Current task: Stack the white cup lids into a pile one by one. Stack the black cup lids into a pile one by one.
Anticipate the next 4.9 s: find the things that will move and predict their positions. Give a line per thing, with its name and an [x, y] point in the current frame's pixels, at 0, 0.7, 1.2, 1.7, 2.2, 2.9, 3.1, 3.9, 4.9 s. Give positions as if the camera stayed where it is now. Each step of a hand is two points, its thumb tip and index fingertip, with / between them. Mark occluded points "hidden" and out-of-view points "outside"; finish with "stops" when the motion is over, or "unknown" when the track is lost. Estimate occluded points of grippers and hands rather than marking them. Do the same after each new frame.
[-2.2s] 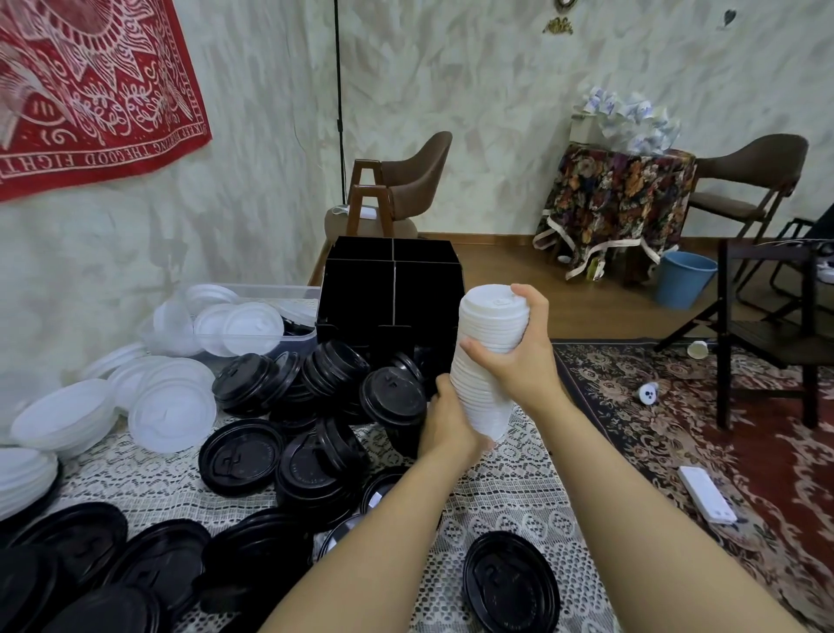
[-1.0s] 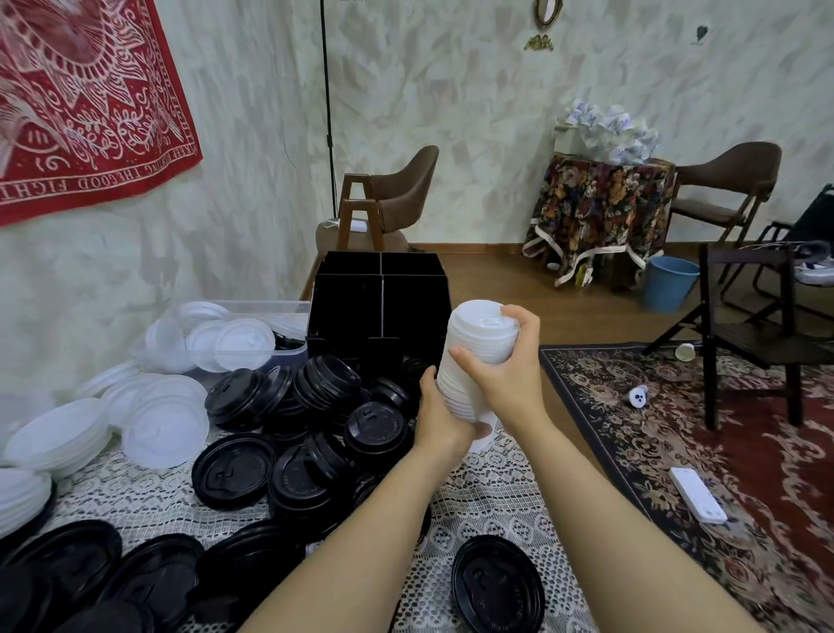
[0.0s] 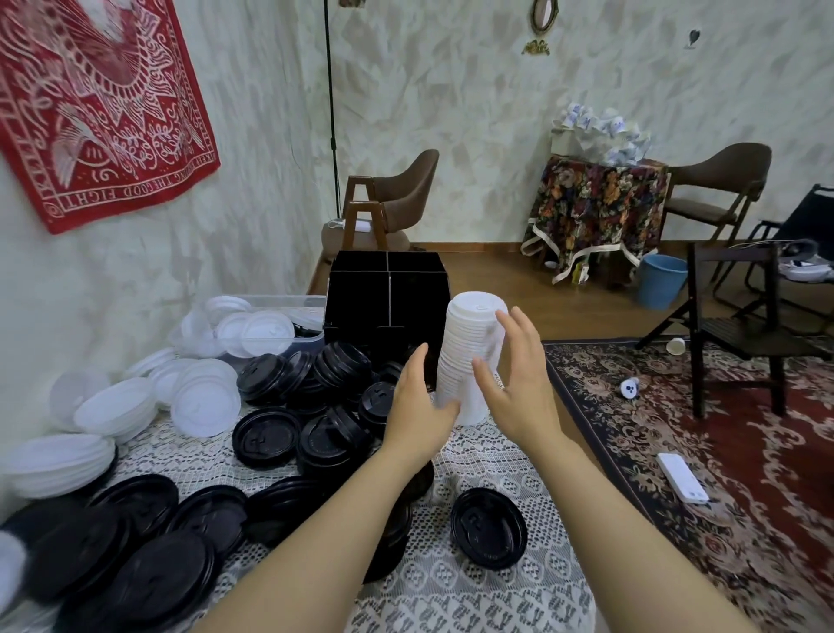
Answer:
black cup lid: [388, 546] [388, 546] [303, 569] [313, 537] [337, 530] [335, 534] [331, 545] [333, 558] [323, 581]
black cup lid: hidden [359, 504] [359, 504] [359, 504] [359, 504] [359, 504] [359, 504] [365, 486] [258, 611]
left hand: [457, 396]/[422, 342] [339, 498]/[330, 426] outside/[315, 565] [319, 575]/[317, 526] [290, 588]/[317, 557] [266, 539]/[287, 510] [264, 560]/[298, 516] [312, 603]/[307, 512] [298, 620]/[285, 493]
right hand: [475, 357]/[498, 310] [372, 495]/[372, 439] [330, 572]/[337, 509] [352, 518]/[349, 488] [363, 545]/[333, 499] [307, 618]/[323, 491] [287, 622]/[320, 512] [370, 472]/[405, 429] [317, 609]/[296, 527]

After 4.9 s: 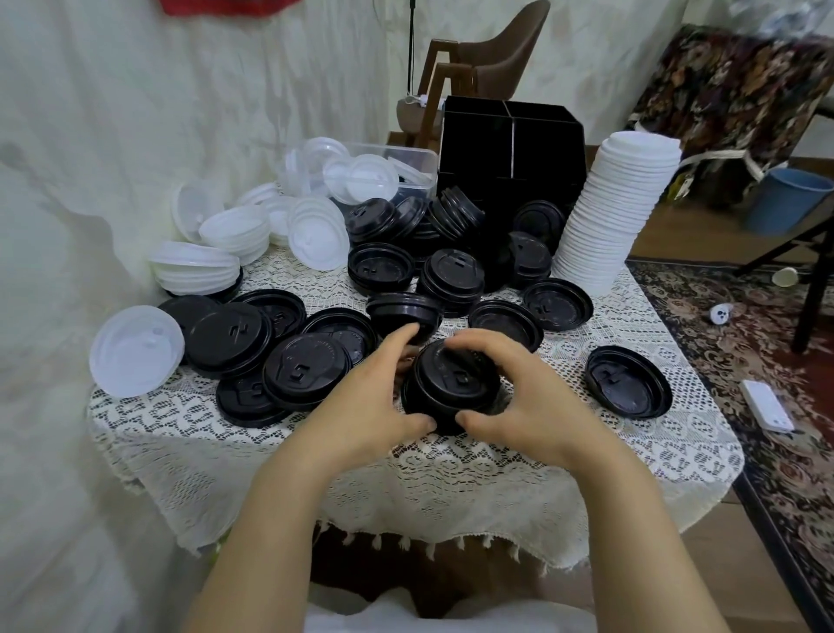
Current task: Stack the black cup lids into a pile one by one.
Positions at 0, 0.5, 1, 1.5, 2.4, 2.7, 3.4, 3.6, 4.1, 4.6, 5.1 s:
black cup lid: [455, 375] [439, 391] [441, 396] [441, 396] [441, 396] [441, 396] [441, 396] [441, 396] hidden hidden hidden
black cup lid: [506, 325] [506, 325] [506, 325] [501, 326] [504, 296] [464, 337] [458, 361] [458, 362] [444, 381] [442, 386] [443, 388]
left hand: [435, 426]/[419, 316] [436, 426]/[434, 335] [444, 418]/[436, 337] [443, 417]/[436, 337] [447, 420]/[436, 334] [447, 426]/[429, 316] [448, 420]/[427, 330] [448, 420]/[429, 331] [438, 431]/[427, 322] [440, 408]/[437, 331] [444, 412]/[438, 332]
right hand: [458, 417]/[439, 341] [434, 430]/[427, 348] [444, 396]/[444, 332] [494, 347]/[492, 339] [520, 312]/[517, 303] [498, 331]/[494, 293] [440, 395]/[477, 329] [441, 391]/[471, 314] [433, 412]/[452, 337] [433, 424]/[452, 337] [538, 362]/[517, 340]

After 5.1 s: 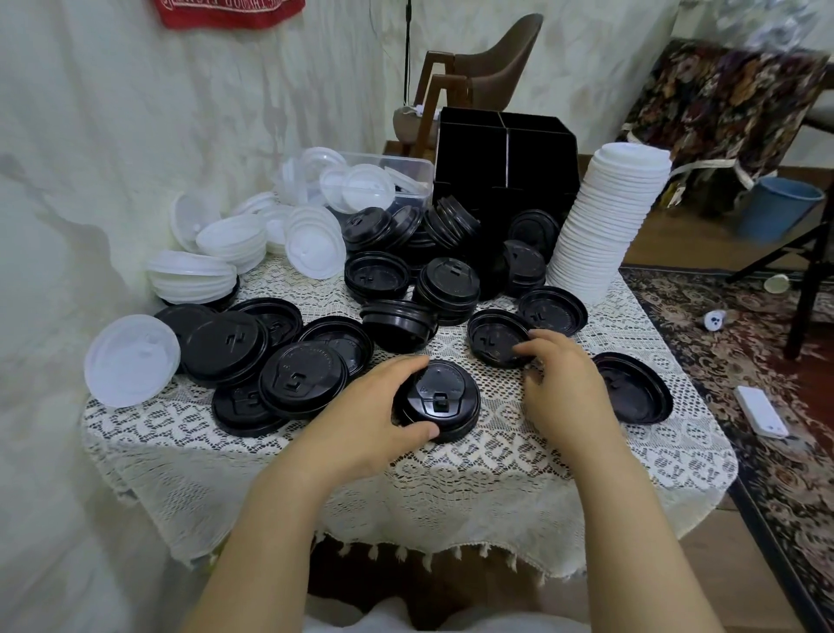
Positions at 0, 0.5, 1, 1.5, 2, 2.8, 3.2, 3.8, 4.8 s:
black cup lid: [502, 338] [515, 342] [520, 373] [517, 370] [451, 382] [439, 393] stops
black cup lid: [553, 311] [553, 311] [553, 311] [553, 311] [553, 311] [553, 311] [553, 311] [509, 325] [504, 361]
left hand: [441, 420]/[434, 340] [443, 420]/[436, 341] [443, 420]/[436, 341] [445, 422]/[437, 343] [440, 436]/[413, 320] [443, 420]/[434, 336] stops
right hand: [533, 370]/[513, 348] [521, 320]/[516, 324] [523, 316]/[522, 314] [490, 387]/[519, 324] [444, 420]/[433, 343] [428, 435]/[428, 339] [489, 345]/[488, 305] [507, 343]/[491, 333] [506, 381]/[501, 310]

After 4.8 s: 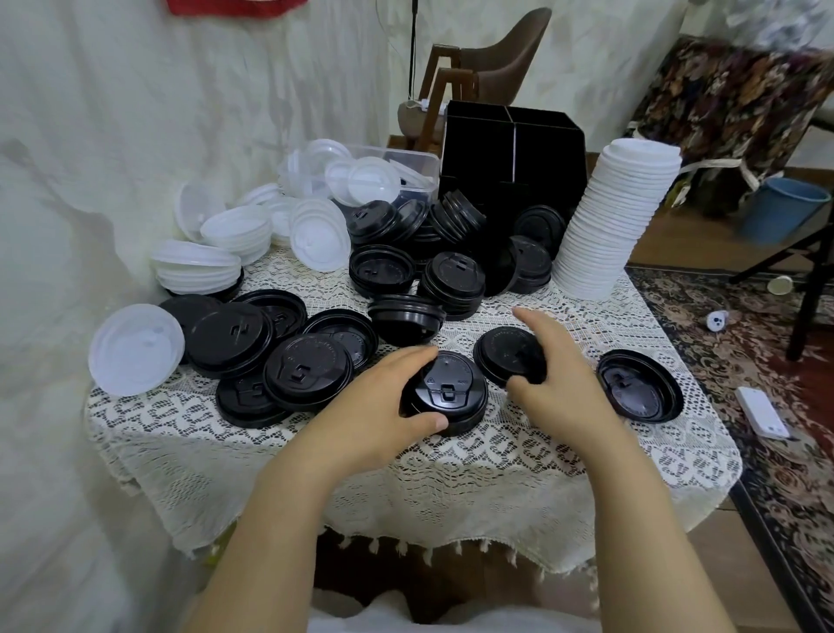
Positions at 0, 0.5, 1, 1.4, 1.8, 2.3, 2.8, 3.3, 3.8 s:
black cup lid: [509, 356] [510, 360] [484, 358] [447, 380] stops
black cup lid: [640, 385] [640, 385] [640, 385] [640, 385] [640, 385] [640, 385] [635, 379] [569, 345] [544, 363]
left hand: [448, 411]/[442, 332] [449, 414]/[443, 333] [444, 429]/[429, 324] [440, 431]/[423, 320] [441, 423]/[434, 327] [460, 421]/[443, 327] stops
right hand: [510, 376]/[507, 306] [498, 384]/[502, 320] [459, 379]/[475, 316] [415, 409]/[434, 335] [416, 423]/[435, 339] [439, 378]/[449, 333] [564, 365]/[606, 328] [550, 366]/[547, 344] [576, 317]/[545, 314]

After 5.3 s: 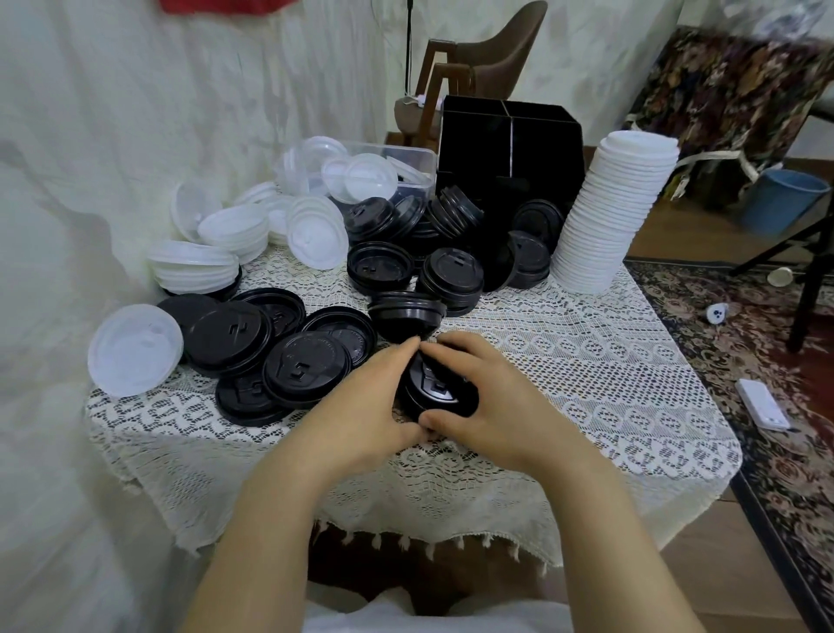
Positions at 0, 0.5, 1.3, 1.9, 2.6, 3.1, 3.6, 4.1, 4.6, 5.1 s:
black cup lid: hidden [310, 367] [435, 364] [450, 376] stops
black cup lid: [341, 333] [341, 333] [341, 333] [341, 333] [341, 333] [341, 333] [340, 336] [367, 357] [371, 373] [367, 370]
left hand: [437, 422]/[427, 320] [337, 385]/[320, 306] [462, 392]/[434, 308] [473, 407]/[455, 328] [432, 397]/[438, 325] [414, 385]/[430, 332] [363, 352]/[360, 343] [352, 311]/[373, 305] [383, 362]/[365, 306] [391, 385]/[355, 309]
right hand: [416, 414]/[416, 333] [416, 416]/[414, 338] [437, 439]/[455, 303] [431, 444]/[441, 321] [418, 414]/[446, 319] [426, 401]/[448, 320] [426, 402]/[449, 320] stops

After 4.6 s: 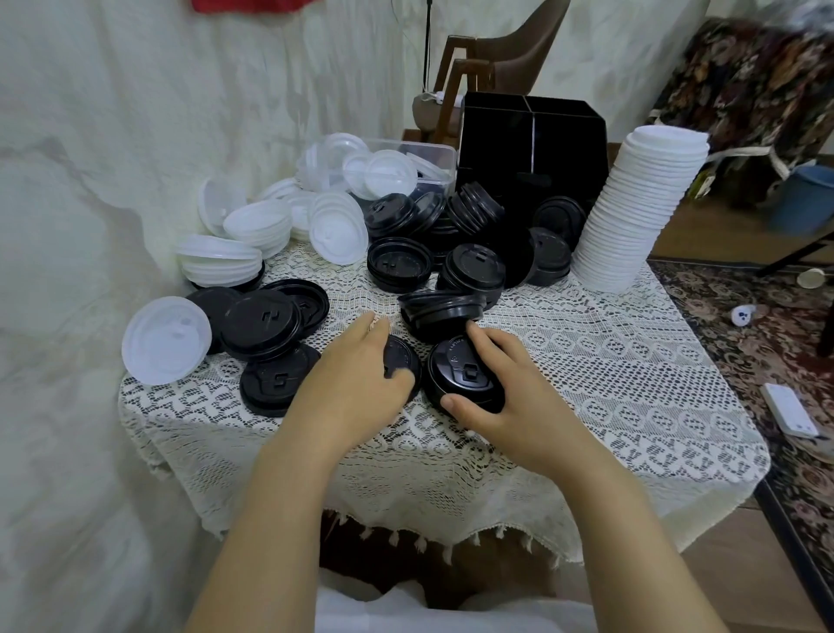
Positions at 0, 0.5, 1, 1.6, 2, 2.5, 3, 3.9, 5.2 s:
black cup lid: [391, 367] [387, 364] [399, 347] [476, 366] [475, 371] [468, 370] stops
nested black cup lids: [442, 312] [442, 312] [442, 312] [442, 312] [442, 312] [442, 312] [433, 300] [543, 328] [552, 318]
left hand: [403, 356]/[386, 301] [410, 379]/[375, 303] [406, 376]/[407, 295] [479, 394]/[486, 314] [475, 397]/[478, 319] [478, 401]/[475, 320] stops
right hand: [441, 395]/[467, 314] [439, 394]/[467, 313] [438, 399]/[460, 316] [456, 427]/[483, 310] [459, 421]/[474, 314] [495, 388]/[483, 306] [474, 327]/[452, 281] [566, 309]/[557, 290] [533, 340]/[558, 283]

